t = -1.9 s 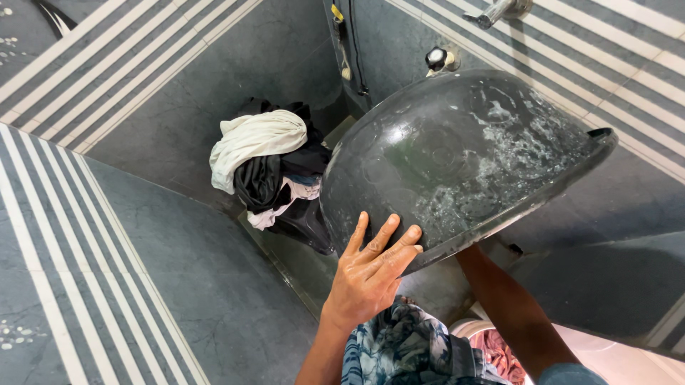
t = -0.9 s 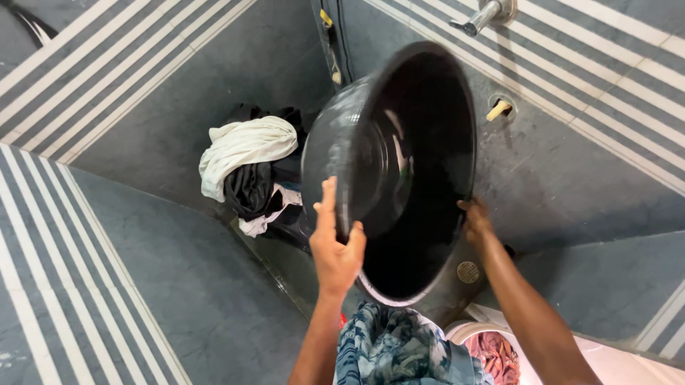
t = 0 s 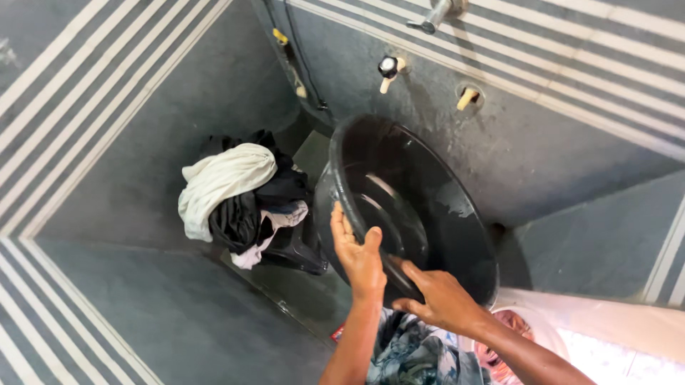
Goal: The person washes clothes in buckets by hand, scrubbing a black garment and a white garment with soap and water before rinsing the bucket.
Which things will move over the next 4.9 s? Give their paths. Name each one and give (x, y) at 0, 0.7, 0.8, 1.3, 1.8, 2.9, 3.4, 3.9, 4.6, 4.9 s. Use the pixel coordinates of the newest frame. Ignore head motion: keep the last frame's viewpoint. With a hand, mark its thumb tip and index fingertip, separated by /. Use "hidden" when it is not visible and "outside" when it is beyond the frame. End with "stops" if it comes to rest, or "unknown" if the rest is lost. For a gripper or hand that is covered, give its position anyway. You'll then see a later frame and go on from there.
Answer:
black plastic basin: (407, 214) (453, 295) (455, 298) (425, 285) (413, 289) (426, 281) stops
left hand: (377, 231)/(342, 202) (404, 275)/(390, 228) (412, 293)/(411, 250) (406, 336)/(408, 310) (421, 327)/(413, 307) (416, 290)/(413, 278) (386, 232)/(384, 217) (369, 230)/(370, 233) (387, 233)/(382, 233) (398, 223)/(390, 226)
right hand: (395, 309)/(393, 259) (457, 320)/(435, 284) (464, 324)/(441, 290) (442, 326)/(427, 315) (426, 309)/(426, 312) (423, 289)/(424, 273) (392, 229)/(392, 211) (382, 233)/(378, 231) (390, 230)/(385, 229) (405, 219)/(402, 220)

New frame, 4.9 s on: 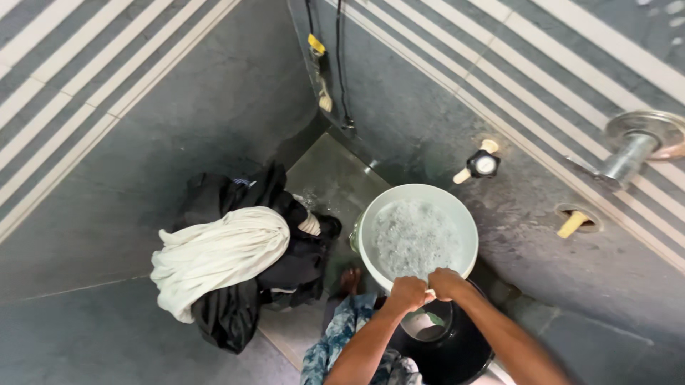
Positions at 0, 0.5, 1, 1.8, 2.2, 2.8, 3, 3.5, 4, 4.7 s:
white paint bucket with blue label: (417, 241) (400, 226) (382, 212) (373, 206) (374, 207) (374, 205) (373, 203) (375, 203) stops
left hand: (432, 297)/(420, 294) (419, 263)/(409, 262) (391, 234)/(386, 232) (372, 225)/(368, 223) (370, 224)/(367, 221) (370, 219)/(364, 215) (369, 215)/(362, 213) (365, 206)/(360, 205) (361, 207)/(357, 206) (358, 206)/(355, 209)
right hand: (439, 292)/(435, 289) (421, 257)/(418, 254) (392, 229)/(394, 228) (369, 227)/(373, 220) (369, 226)/(371, 220) (368, 218)/(371, 216) (368, 214)/(369, 214) (367, 208)/(367, 209) (364, 209)/(361, 208) (363, 208)/(357, 204)

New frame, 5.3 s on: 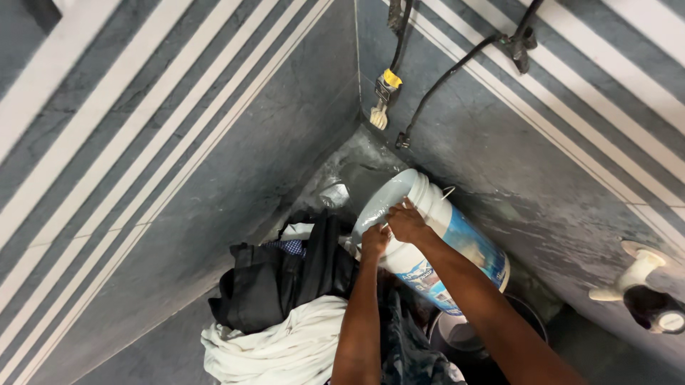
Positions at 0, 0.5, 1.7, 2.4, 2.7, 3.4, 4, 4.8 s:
white paint bucket with blue label: (431, 241) (430, 245) (435, 240) (438, 259) (444, 275) (470, 297) (504, 337) (465, 287)
black tap knob with white cap: (658, 313) (658, 313) (658, 313) (658, 313) (658, 313) (658, 313) (657, 323) (646, 329)
left hand: (391, 225)/(386, 229) (387, 223)/(384, 227) (389, 214)/(365, 198) (416, 246)/(396, 235) (443, 287)/(430, 277) (460, 339)/(466, 330) (586, 278)/(619, 254) (444, 353)/(448, 328)
right hand: (396, 227)/(390, 219) (396, 229)/(384, 217) (407, 231)/(393, 204) (432, 257)/(425, 232) (462, 287)/(465, 271) (509, 333)/(509, 319) (568, 292)/(622, 265) (476, 331)/(465, 323)

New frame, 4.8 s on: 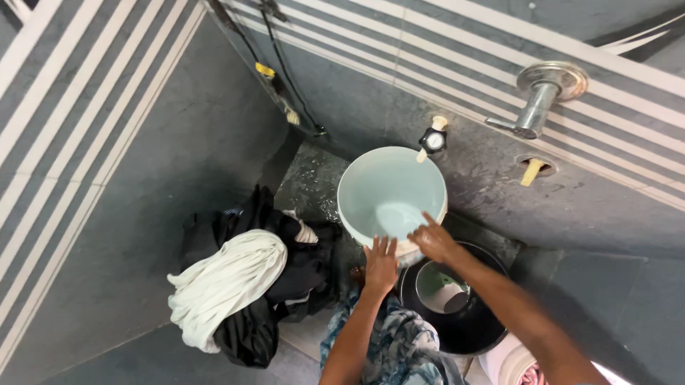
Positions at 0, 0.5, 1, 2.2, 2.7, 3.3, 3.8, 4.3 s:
white paint bucket with blue label: (392, 205) (436, 275) (405, 259) (409, 209) (415, 214) stops
left hand: (397, 266)/(394, 245) (362, 216)/(358, 226) (326, 198)/(333, 207) (391, 259)/(395, 250) (398, 230)/(397, 212) (431, 152)/(422, 125) (435, 168)/(419, 134) (424, 178)/(426, 138)
right hand: (418, 241)/(410, 239) (361, 212)/(375, 206) (321, 195)/(339, 192) (413, 263)/(412, 258) (413, 241)/(412, 227) (438, 146)/(438, 124) (424, 138)/(418, 125) (426, 142)/(419, 123)

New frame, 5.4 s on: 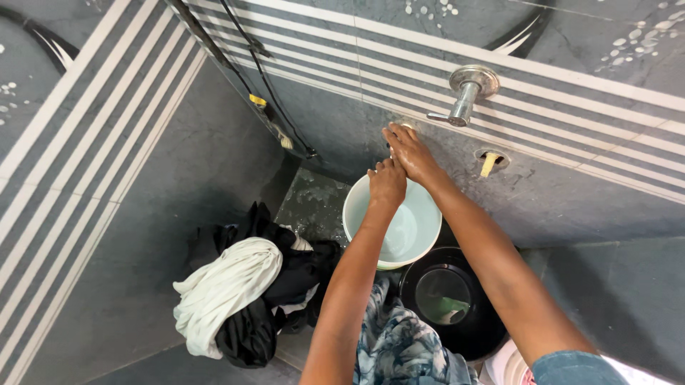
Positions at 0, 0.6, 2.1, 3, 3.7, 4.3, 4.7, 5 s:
white paint bucket with blue label: (394, 217) (394, 217) (394, 217) (389, 225) (413, 240) (464, 322) (429, 286) (453, 313)
left hand: (396, 177)/(390, 153) (394, 183)/(393, 159) (381, 187)/(393, 147) (358, 247)/(350, 229) (376, 265)/(355, 243) (420, 356)/(418, 307) (405, 303)/(395, 265) (416, 339)/(414, 293)
right hand: (393, 151)/(386, 130) (394, 158)/(387, 135) (401, 158)/(404, 138) (407, 257)/(418, 265) (446, 283)/(455, 276) (407, 250)/(405, 244) (404, 260)/(402, 256) (400, 264)/(397, 260)

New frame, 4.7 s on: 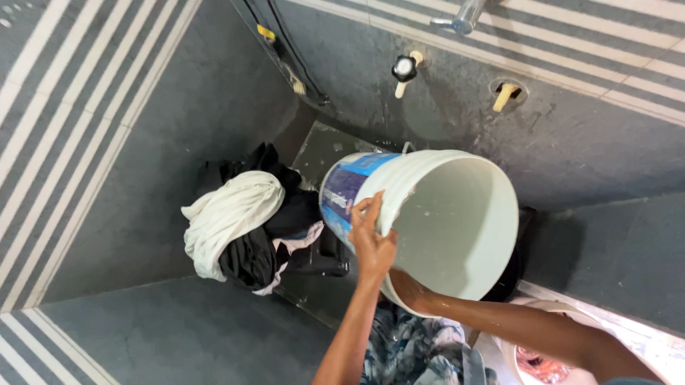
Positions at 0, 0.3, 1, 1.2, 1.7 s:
white paint bucket with blue label: (423, 227) (445, 252) (404, 197) (411, 209) (446, 247)
left hand: (392, 235)/(384, 195) (398, 265)/(398, 216) (366, 219)/(350, 206) (348, 214)/(356, 214) (376, 239)/(411, 247)
right hand: (403, 212)/(401, 207) (399, 216)/(397, 213) (433, 253)/(436, 250) (414, 216)/(425, 208) (375, 176)/(402, 171)

